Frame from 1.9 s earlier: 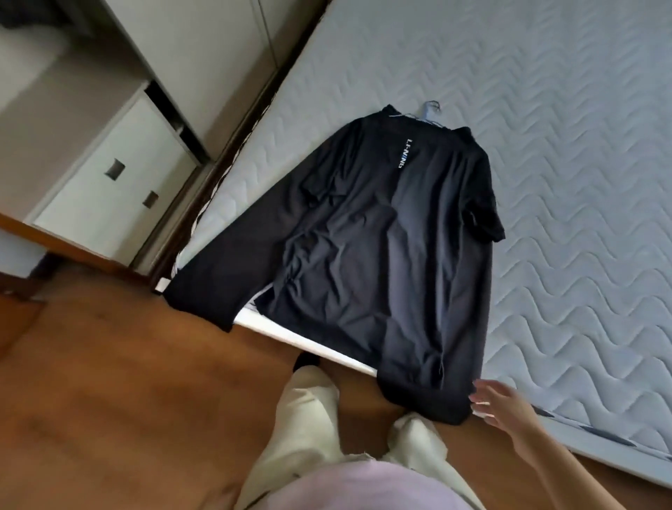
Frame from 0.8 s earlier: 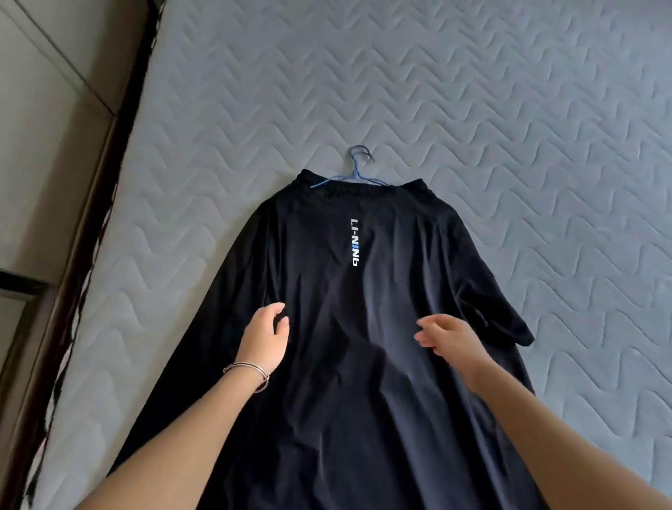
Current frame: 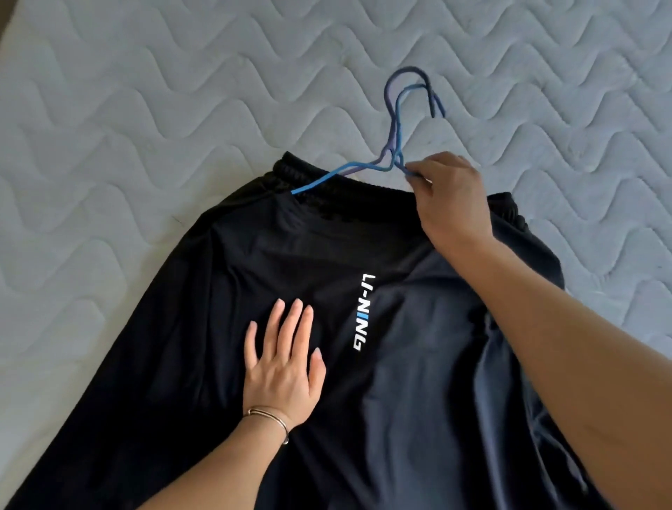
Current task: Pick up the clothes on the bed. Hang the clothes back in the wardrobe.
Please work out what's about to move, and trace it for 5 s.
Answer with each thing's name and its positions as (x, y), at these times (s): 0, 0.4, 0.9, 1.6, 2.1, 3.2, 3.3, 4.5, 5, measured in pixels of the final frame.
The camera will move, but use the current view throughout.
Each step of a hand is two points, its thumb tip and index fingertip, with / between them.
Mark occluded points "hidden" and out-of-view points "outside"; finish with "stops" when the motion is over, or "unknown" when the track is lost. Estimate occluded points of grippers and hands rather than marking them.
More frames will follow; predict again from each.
black Li-Ning T-shirt on blue hanger: (362, 373) (404, 449) outside outside hidden hidden hidden hidden hidden
black drawstring pants on purple hanger: (126, 368) (126, 368) (134, 358) outside outside hidden hidden hidden hidden
left hand: (312, 351)/(302, 308) (297, 414)/(305, 370) unknown
right hand: (413, 169)/(406, 165) (486, 338)/(457, 324) unknown

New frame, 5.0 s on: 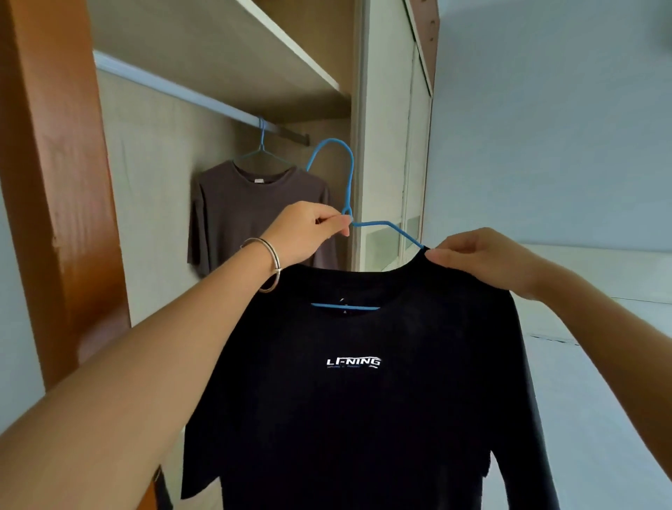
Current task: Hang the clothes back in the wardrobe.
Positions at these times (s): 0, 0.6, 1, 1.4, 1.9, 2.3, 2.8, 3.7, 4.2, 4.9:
black Li-Ning T-shirt on blue hanger: (355, 400) (324, 332) (283, 265) (256, 228) (237, 233) (238, 238) (234, 271) (219, 298) hidden hidden
gray-brown T-shirt on blue hanger: (247, 216) (247, 216) (247, 216) (247, 216) (247, 216) (292, 230) (279, 252) (290, 326) hidden hidden
left hand: (352, 212)/(352, 234) (313, 196)/(312, 213) (276, 161)/(274, 173) (278, 141)/(272, 138) (278, 153)/(277, 169) (284, 157)/(282, 164) (276, 169)/(269, 174) unknown
right hand: (422, 246)/(428, 270) (360, 225)/(361, 239) (328, 186)/(322, 199) (296, 148)/(288, 154) (279, 166)/(279, 175) (303, 159)/(301, 161) (306, 179)/(301, 175) unknown

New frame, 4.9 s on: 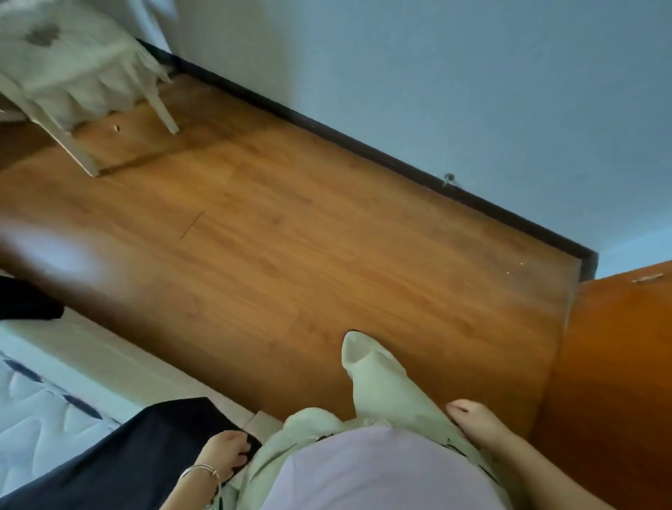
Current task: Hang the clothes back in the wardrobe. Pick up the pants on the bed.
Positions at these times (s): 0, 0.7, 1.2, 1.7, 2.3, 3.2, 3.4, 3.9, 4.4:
black drawstring pants on purple hanger: (116, 463) (116, 463) (116, 463) (116, 463) (116, 463) outside outside outside hidden
left hand: (242, 446)/(248, 450) (198, 405)/(196, 389) outside/(6, 303) (70, 311)/(73, 306) outside outside outside unknown
right hand: (445, 405)/(438, 410) (240, 196)/(239, 202) (137, 146)/(146, 152) outside outside outside outside unknown

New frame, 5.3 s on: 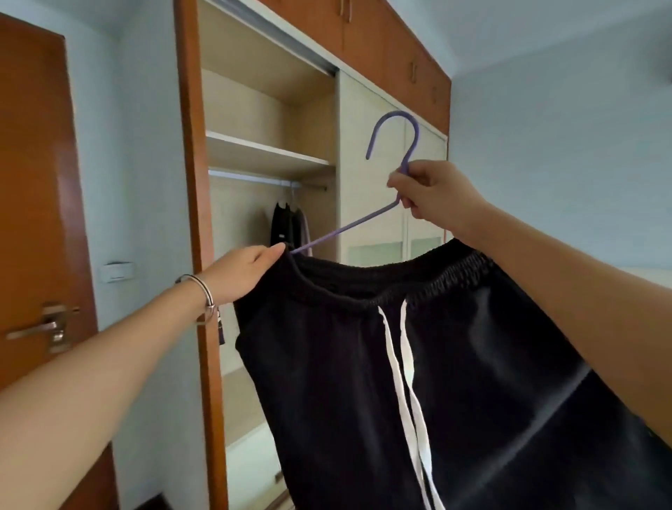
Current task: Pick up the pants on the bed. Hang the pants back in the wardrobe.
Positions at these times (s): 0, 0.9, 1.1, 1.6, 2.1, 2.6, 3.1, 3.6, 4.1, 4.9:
black drawstring pants on purple hanger: (420, 400) (265, 347) (275, 341) (300, 311) (304, 280) (294, 242) (256, 230) (240, 240) (250, 257) (232, 256)
left hand: (287, 238)/(282, 268) (258, 245)/(246, 258) (274, 246)/(265, 257) (291, 238)/(292, 245) (287, 225)/(288, 226) (290, 195)/(287, 198) (249, 187)/(251, 188) (235, 197)/(235, 201) (229, 229)/(214, 214) (216, 292)/(211, 292)
right hand: (392, 172)/(388, 190) (282, 225)/(278, 236) (312, 240)/(318, 242) (338, 249)/(344, 253) (322, 222)/(331, 227) (295, 204)/(302, 209) (257, 196)/(256, 196) (245, 209)/(241, 211) (255, 240)/(248, 241) (227, 293)/(230, 301)

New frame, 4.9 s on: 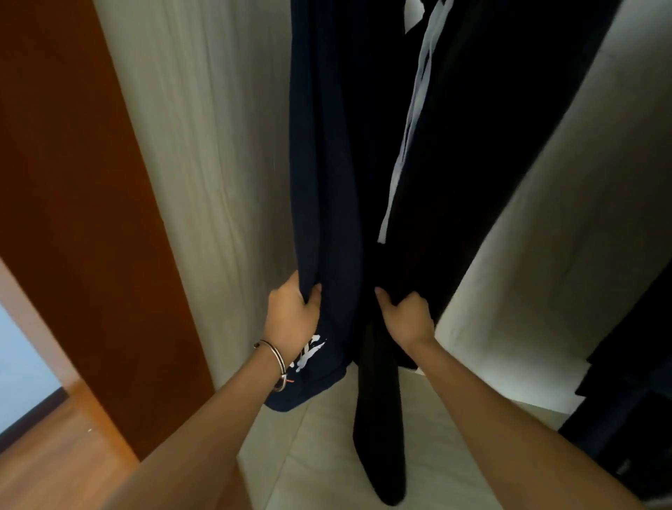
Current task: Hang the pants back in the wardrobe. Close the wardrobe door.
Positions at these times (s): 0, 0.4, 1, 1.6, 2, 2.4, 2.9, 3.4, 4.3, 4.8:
black Li-Ning T-shirt on blue hanger: (625, 368) (625, 368) (625, 368) outside (648, 125) (515, 113) (468, 126) (483, 134) (479, 191) (471, 274)
black drawstring pants on purple hanger: (452, 179) (432, 209) (419, 151) stops
gray-brown T-shirt on blue hanger: (651, 463) (651, 463) (651, 463) outside outside outside outside outside (654, 203) (670, 347)
left hand: (316, 281)/(316, 272) (340, 296)/(315, 255) outside outside outside outside outside outside (523, 283)/(516, 269) outside
right hand: (377, 286)/(384, 308) (366, 361)/(398, 351) outside outside outside outside outside outside (600, 311)/(616, 309) outside

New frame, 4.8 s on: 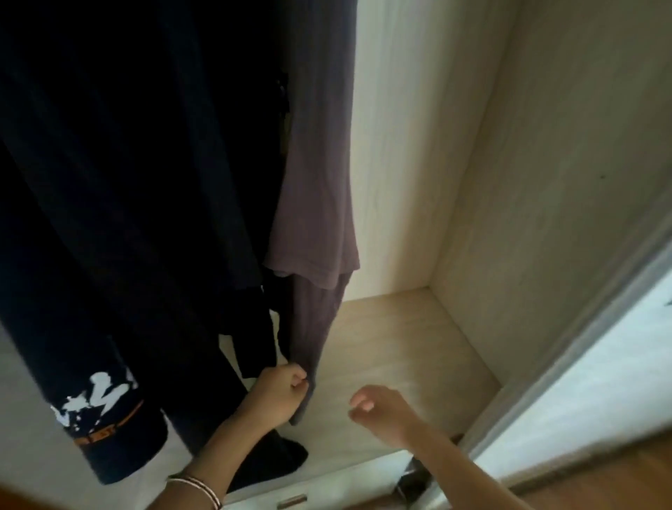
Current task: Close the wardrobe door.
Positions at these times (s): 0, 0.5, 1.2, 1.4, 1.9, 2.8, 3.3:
white sliding wardrobe door with glass band: (598, 389) (598, 389) outside (643, 245) (377, 267) (25, 288) outside
left hand: (307, 378)/(308, 386) (532, 416)/(509, 374) (544, 377)/(539, 355) (498, 389)/(485, 364) (269, 462)/(243, 403) outside outside
right hand: (350, 409)/(346, 403) (549, 428)/(538, 413) (624, 301)/(632, 268) (561, 317)/(566, 280) (274, 388)/(255, 348) outside outside

